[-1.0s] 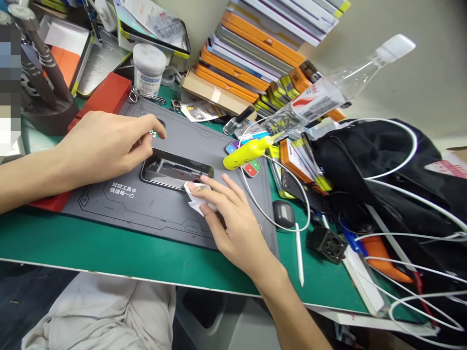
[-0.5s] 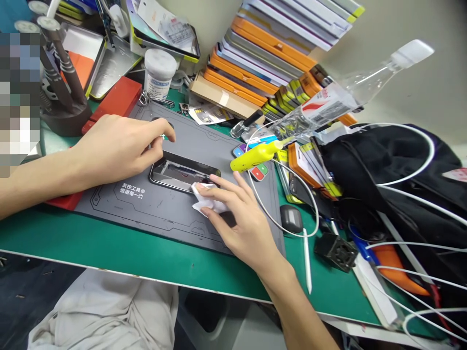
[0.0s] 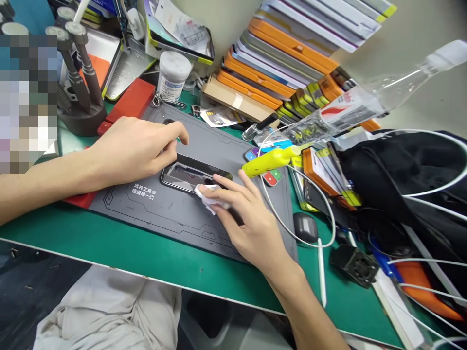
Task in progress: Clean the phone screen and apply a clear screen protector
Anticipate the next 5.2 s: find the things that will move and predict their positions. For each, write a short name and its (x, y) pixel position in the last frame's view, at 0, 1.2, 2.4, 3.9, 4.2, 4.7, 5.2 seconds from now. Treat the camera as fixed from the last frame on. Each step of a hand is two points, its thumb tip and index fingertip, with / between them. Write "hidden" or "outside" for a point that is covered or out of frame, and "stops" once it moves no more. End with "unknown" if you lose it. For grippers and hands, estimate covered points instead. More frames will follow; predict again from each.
white cleaning wipe: (209, 197) (202, 190) (205, 167) hidden hidden hidden hidden
left hand: (172, 143)/(181, 140) (173, 139)/(176, 140) (177, 190)/(193, 138) (166, 173)/(189, 170) stops
right hand: (216, 201)/(199, 198) (225, 197)/(193, 194) (217, 177)/(197, 167) (227, 196)/(215, 175) (229, 194)/(214, 177) (232, 193)/(216, 179) (229, 194)/(212, 179)

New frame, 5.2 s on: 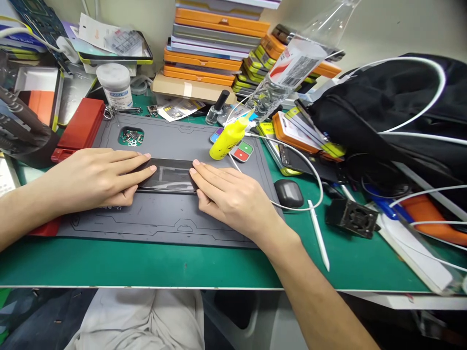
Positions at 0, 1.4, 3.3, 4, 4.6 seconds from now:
white cleaning wipe: hidden (218, 182) (185, 168) (172, 172) (151, 160)
clear screen protector: (164, 174) (138, 132) (122, 120) (116, 108) (110, 101)
left hand: (132, 184)/(159, 177) (119, 116)/(138, 136) (107, 97)/(127, 124) (104, 97)/(123, 99) (108, 106)/(123, 102)
right hand: (202, 186)/(181, 176) (221, 182)/(213, 183) (158, 200)/(175, 168) (154, 207)/(162, 170) (129, 190)/(146, 159)

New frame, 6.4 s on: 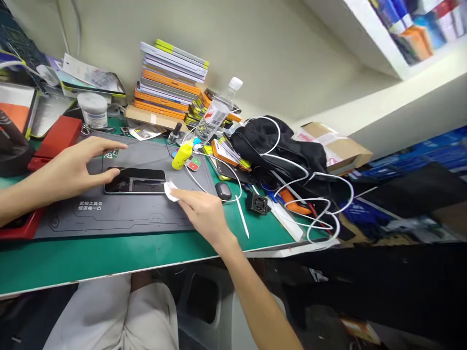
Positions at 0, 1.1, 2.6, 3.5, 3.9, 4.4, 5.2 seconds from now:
white cleaning wipe: (171, 191) (204, 190) stops
clear screen protector: (136, 156) (138, 177) (137, 182) stops
left hand: (122, 170)/(125, 148) (121, 193)/(131, 177) (124, 195)/(133, 183) stops
right hand: (177, 192)/(165, 191) (161, 194)/(157, 165) (163, 193)/(158, 171) (163, 193)/(157, 175) stops

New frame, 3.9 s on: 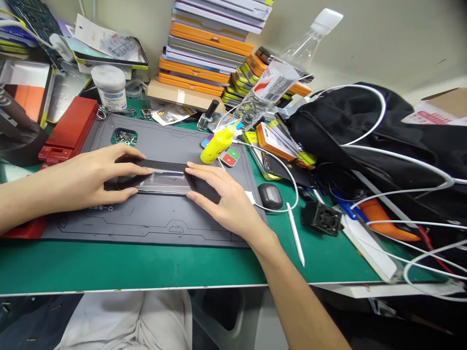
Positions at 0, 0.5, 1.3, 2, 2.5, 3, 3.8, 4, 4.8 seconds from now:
left hand: (137, 189)/(152, 173) (137, 190)/(152, 175) (138, 188)/(152, 174) (137, 191)/(152, 173) (138, 196)/(139, 158) (135, 191)/(141, 158) (144, 209)/(151, 151) (148, 207)/(153, 156) (145, 209)/(152, 152)
right hand: (187, 192)/(179, 172) (187, 193)/(179, 172) (187, 193)/(179, 173) (188, 193)/(179, 173) (185, 196)/(185, 162) (187, 196)/(189, 162) (167, 217)/(145, 183) (140, 234)/(121, 190) (156, 221)/(143, 186)

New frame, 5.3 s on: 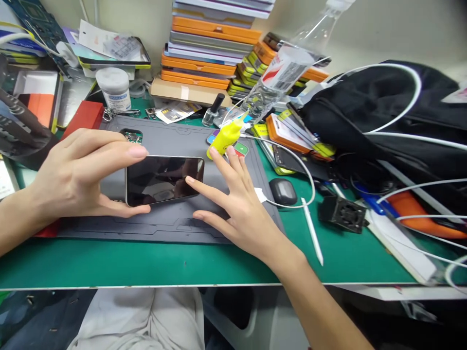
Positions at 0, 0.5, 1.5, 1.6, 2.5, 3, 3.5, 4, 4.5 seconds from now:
white cleaning wipe: (260, 195) (260, 195) (251, 194) (246, 193) (195, 188) (190, 187) (191, 175) (182, 183) (193, 184)
left hand: (146, 202)/(145, 142) (144, 198)/(145, 130) (146, 195)/(151, 161) (145, 195)/(153, 163) (147, 196)/(154, 149) stops
right hand: (192, 209)/(181, 180) (200, 201)/(189, 178) (232, 180)/(234, 174) (228, 182)/(232, 177) (203, 194)/(188, 180) (201, 200)/(182, 183) (196, 187)/(181, 168) (189, 186)/(173, 173) (202, 188)/(181, 173)

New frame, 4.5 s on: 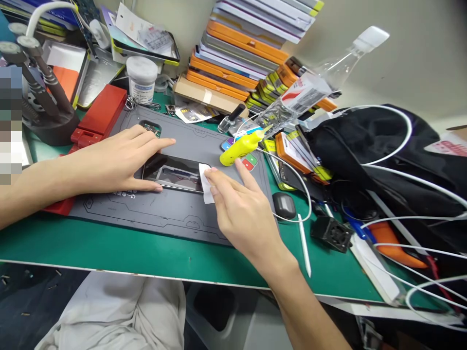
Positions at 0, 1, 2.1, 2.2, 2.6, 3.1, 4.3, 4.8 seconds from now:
white cleaning wipe: (207, 183) (169, 166) (185, 190) (178, 188) (202, 200) (149, 185) (229, 167) (236, 167)
left hand: (162, 189)/(173, 144) (160, 189)/(172, 141) (162, 157)/(171, 138) (162, 158)/(170, 138) (163, 158)/(172, 140) (156, 130)/(157, 123) (152, 179)/(168, 164) (151, 177)/(176, 170)
right hand: (214, 188)/(195, 170) (176, 171)/(160, 158) (186, 210)/(175, 180) (187, 205)/(171, 181) (212, 214)/(197, 183) (152, 193)/(134, 175) (233, 172)/(214, 174) (217, 178)/(199, 165)

